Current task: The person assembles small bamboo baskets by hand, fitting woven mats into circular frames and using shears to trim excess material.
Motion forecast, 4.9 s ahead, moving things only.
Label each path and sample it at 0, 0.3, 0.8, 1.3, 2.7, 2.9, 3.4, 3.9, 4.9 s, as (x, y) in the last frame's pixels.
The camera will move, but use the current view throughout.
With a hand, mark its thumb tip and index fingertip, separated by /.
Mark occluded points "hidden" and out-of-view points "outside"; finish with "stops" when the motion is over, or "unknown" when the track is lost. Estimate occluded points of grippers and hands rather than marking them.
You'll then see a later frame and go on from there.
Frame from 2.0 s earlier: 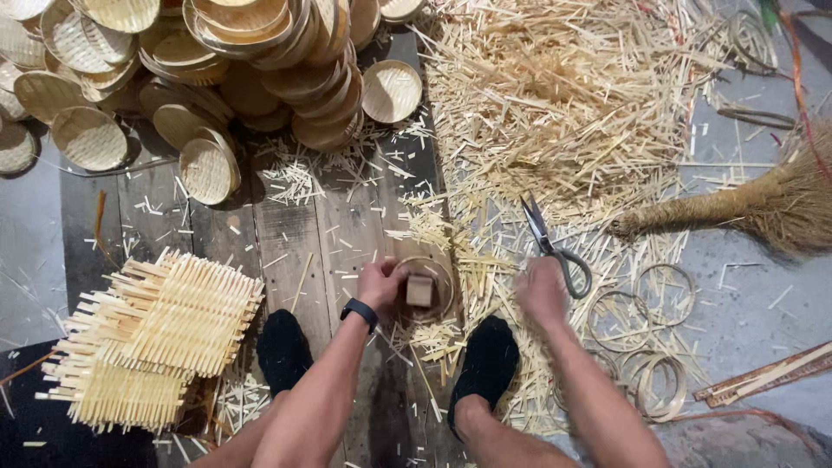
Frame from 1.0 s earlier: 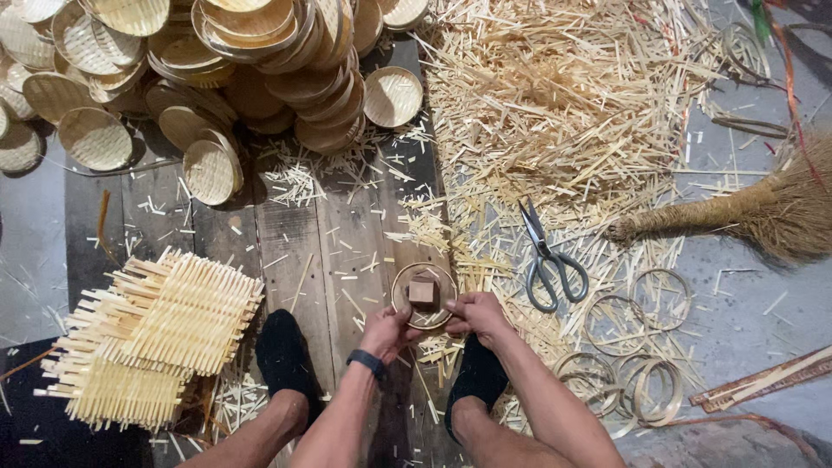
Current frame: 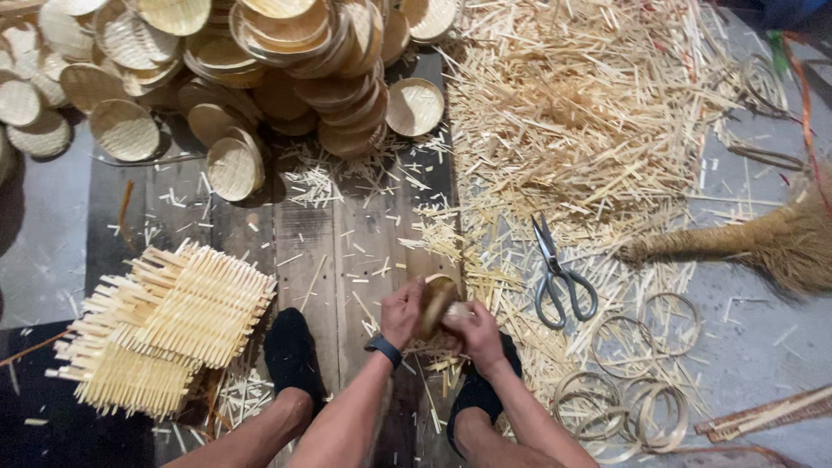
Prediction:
round wooden mold with block handle: (445, 312) (465, 322) (462, 325) (419, 295) (417, 292) hidden hidden hidden hidden
small round bamboo basket: (433, 303) (409, 318) (285, 13) hidden hidden hidden hidden hidden hidden
woven bamboo mat / basket body: (205, 306) (205, 306) (205, 306) (205, 306) (311, 238) (432, 290) stops
thin bamboo ring: (624, 347) (624, 347) (624, 347) (624, 347) (624, 347) (624, 347) (624, 347) (624, 347) (552, 383)
left hand: (419, 283)/(424, 284) (393, 293)/(393, 287) (392, 245)/(393, 250) (343, 292)/(331, 274) (317, 291)/(319, 273) (406, 334)/(413, 316) (393, 298)/(386, 291) (394, 297)/(390, 290) (417, 277)/(410, 268)
right hand: (456, 315)/(456, 312) (479, 321)/(472, 319) (474, 319)/(462, 313) (439, 304)/(432, 303) (464, 289)/(453, 288) (459, 297)/(454, 295) (446, 298)/(450, 287) (453, 295)/(459, 286) (649, 313)/(644, 303)

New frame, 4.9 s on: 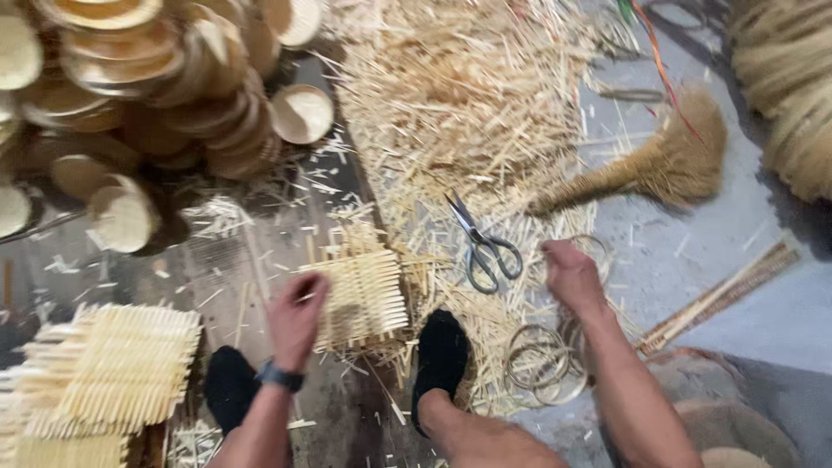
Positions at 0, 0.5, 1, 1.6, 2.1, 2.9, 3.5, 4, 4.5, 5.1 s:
thin bamboo ring: (470, 352) (406, 414) (386, 418) (312, 318) (311, 303) (341, 286) (341, 286) (345, 290) (343, 289) (359, 289)
left hand: (325, 285)/(318, 277) (353, 287)/(368, 342) (279, 312)/(320, 368) (267, 280)/(273, 296) (274, 280)/(274, 297) (311, 288)/(306, 282) (313, 288)/(305, 280) (317, 290)/(309, 285) (313, 289)/(308, 288) (345, 257)/(345, 252)
right hand: (548, 258)/(542, 250) (376, 357)/(368, 343) (331, 369)/(327, 352) (344, 263)/(345, 291) (337, 270)/(348, 290) (374, 270)/(376, 262) (371, 271)/(373, 264) (374, 275)/(379, 267) (374, 273)/(376, 265) (355, 316)/(356, 331)

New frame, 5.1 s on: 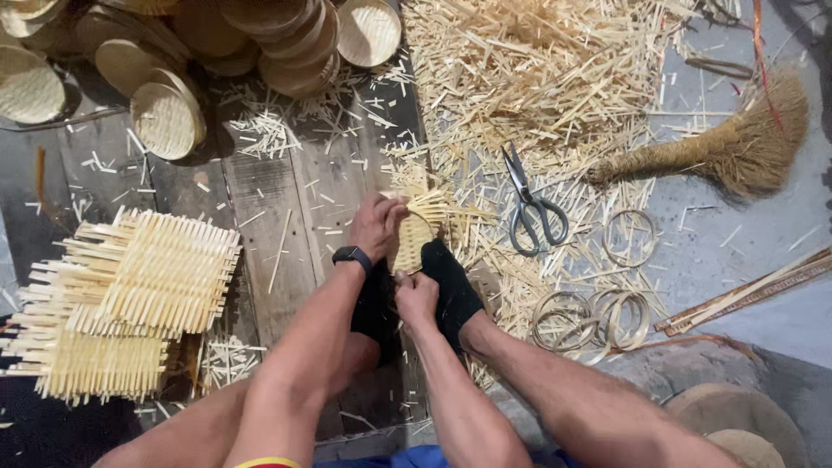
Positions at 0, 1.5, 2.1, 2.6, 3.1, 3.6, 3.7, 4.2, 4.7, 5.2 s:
round wooden mold with block handle: hidden (397, 237) (416, 210) (404, 214) (411, 212) (413, 214) (414, 214) stops
metal shears: (528, 202) (528, 202) (519, 227) (492, 257) (474, 235) (474, 220) (475, 220) (469, 217) stops
woven bamboo mat / basket body: (413, 234) (410, 239) (427, 210) (411, 210) (419, 206) (415, 204) (416, 204) (414, 207) stops
left hand: (401, 207)/(401, 203) (402, 276)/(407, 261) (415, 233)/(421, 209) (418, 215)/(391, 206) (426, 219)/(400, 205) (423, 225)/(405, 203) (422, 227)/(408, 203) (432, 228)/(417, 197) (426, 228)/(406, 204) (420, 234)/(411, 204)
right hand: (399, 269)/(397, 284) (543, 246)/(551, 241) (514, 259)/(527, 248) (483, 276)/(506, 257) (484, 251)/(498, 245) (492, 231)/(503, 225) (486, 235)/(501, 224) (483, 231)/(498, 220) (497, 227)/(502, 224) (481, 226)/(495, 218)

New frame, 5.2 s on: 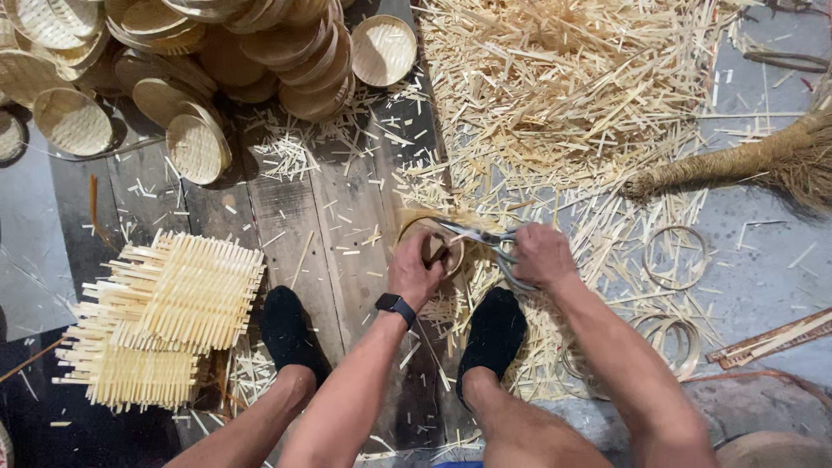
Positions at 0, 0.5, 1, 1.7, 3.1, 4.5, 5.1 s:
round wooden mold with block handle: (432, 247) (429, 244) (431, 249) (426, 250) (443, 265) (429, 266) (431, 299)
metal shears: (494, 241) (496, 240) (500, 241) (483, 241) (537, 224) stops
woven bamboo mat / basket body: (432, 242) (429, 242) (430, 246) (427, 247) (441, 266) (429, 267) (434, 284)
left hand: (438, 261)/(428, 230) (438, 264)/(436, 235) (432, 264)/(426, 236) (436, 265)/(443, 240) (419, 255)/(410, 252) (417, 283)/(422, 278) (422, 280)/(426, 271)
right hand: (508, 250)/(524, 241) (510, 251)/(529, 245) (518, 253)/(532, 241) (494, 253)/(517, 233) (464, 246)/(467, 243) (453, 279)/(453, 278) (450, 282)/(450, 273)

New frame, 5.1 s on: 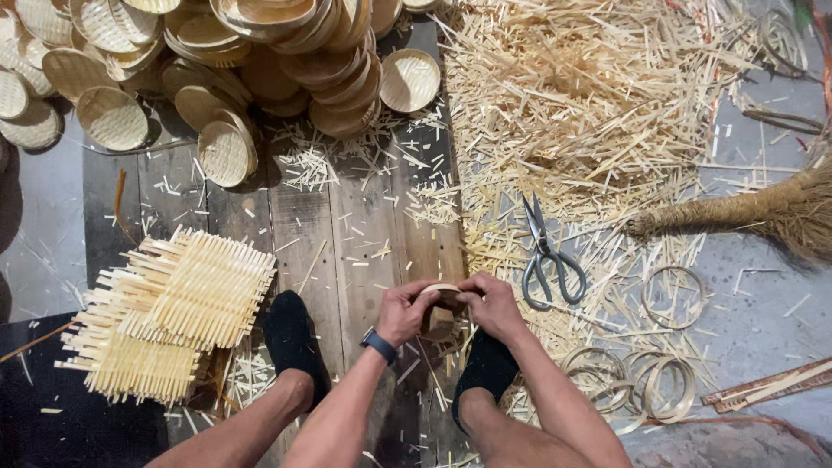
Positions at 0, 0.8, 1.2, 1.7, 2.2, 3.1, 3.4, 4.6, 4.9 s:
round wooden mold with block handle: (441, 313) (468, 295) (506, 309) (470, 294) (406, 279) (403, 276) (403, 276) hidden hidden
woven bamboo mat / basket body: (442, 302) (436, 285) (443, 147) (427, 56) stops
square woven bamboo mat: (208, 289) (208, 289) (208, 289) (208, 289) (203, 288) (348, 239) stops
square woven bamboo mat: hidden hidden hidden hidden hidden (177, 284) (173, 285) (403, 274) (409, 273)
left hand: (434, 293)/(438, 285) (423, 255)/(424, 258) (413, 148)/(416, 151) (447, 266)/(449, 271) (246, 297)/(224, 277) (258, 270)/(251, 262) (251, 266)/(249, 267) (381, 282)/(374, 278) (384, 283)/(381, 277)
right hand: (460, 297)/(461, 289) (482, 288)/(481, 289) (527, 302)/(518, 308) (500, 292)/(480, 285) (425, 290)/(421, 287) (452, 285)/(442, 290) (455, 285)/(444, 290) (442, 282)/(447, 276) (446, 278)/(451, 272)

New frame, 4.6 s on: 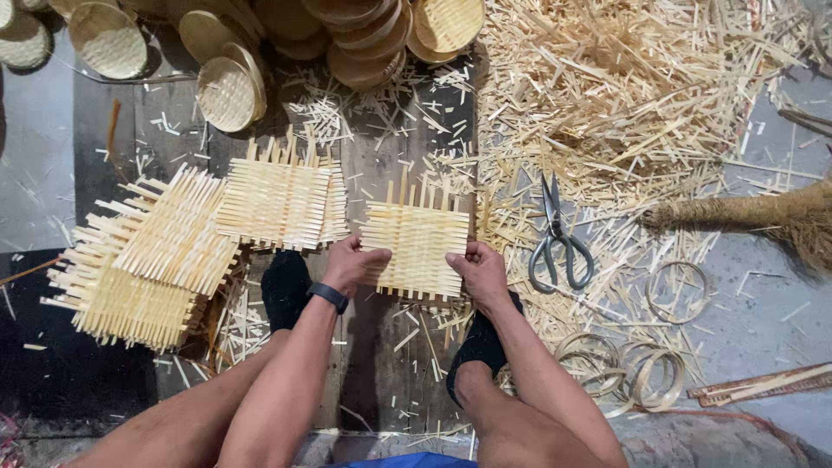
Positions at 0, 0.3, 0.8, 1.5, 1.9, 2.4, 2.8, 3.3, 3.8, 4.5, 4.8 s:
thin bamboo ring: (677, 291) (677, 291) (677, 291) (488, 274) (487, 321) (473, 343) (475, 337) (476, 268) (465, 257) (451, 242) (456, 252)
square woven bamboo mat: (416, 246) (421, 245) (451, 250) stops
left hand: (386, 253)/(378, 248) (388, 254)/(385, 247) (374, 243)/(361, 228) (494, 225)/(502, 241) (483, 277)/(484, 286) (474, 251)/(472, 294) (465, 242)/(470, 287) (457, 223)/(461, 240) (447, 221)/(432, 246) (420, 225)/(418, 231) (421, 242)/(416, 240)
right hand: (449, 257)/(454, 252) (453, 254)/(458, 248) (662, 275)/(671, 274) (535, 322)/(525, 318) (529, 292)/(532, 286) (478, 299)/(487, 300) (481, 290)/(490, 285) (541, 245)/(511, 257) (514, 231)/(526, 269) (491, 245)/(490, 245) (488, 245)/(496, 240)

